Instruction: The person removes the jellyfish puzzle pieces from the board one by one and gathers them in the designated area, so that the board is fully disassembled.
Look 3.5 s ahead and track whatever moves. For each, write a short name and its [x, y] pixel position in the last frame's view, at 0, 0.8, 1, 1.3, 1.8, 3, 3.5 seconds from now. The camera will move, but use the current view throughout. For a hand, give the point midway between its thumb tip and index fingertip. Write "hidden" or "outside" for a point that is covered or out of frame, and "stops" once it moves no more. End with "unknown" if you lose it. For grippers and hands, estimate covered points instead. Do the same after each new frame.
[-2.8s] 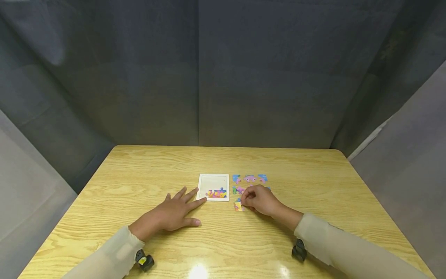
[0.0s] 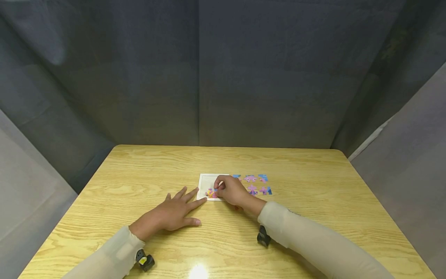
pink and orange puzzle edge piece: [212, 194] [218, 194] [221, 194] [234, 197] [249, 204] [255, 207] [255, 207]
right hand: [222, 190] [228, 189] [232, 190] [244, 192] [259, 198] [263, 202] [256, 195]

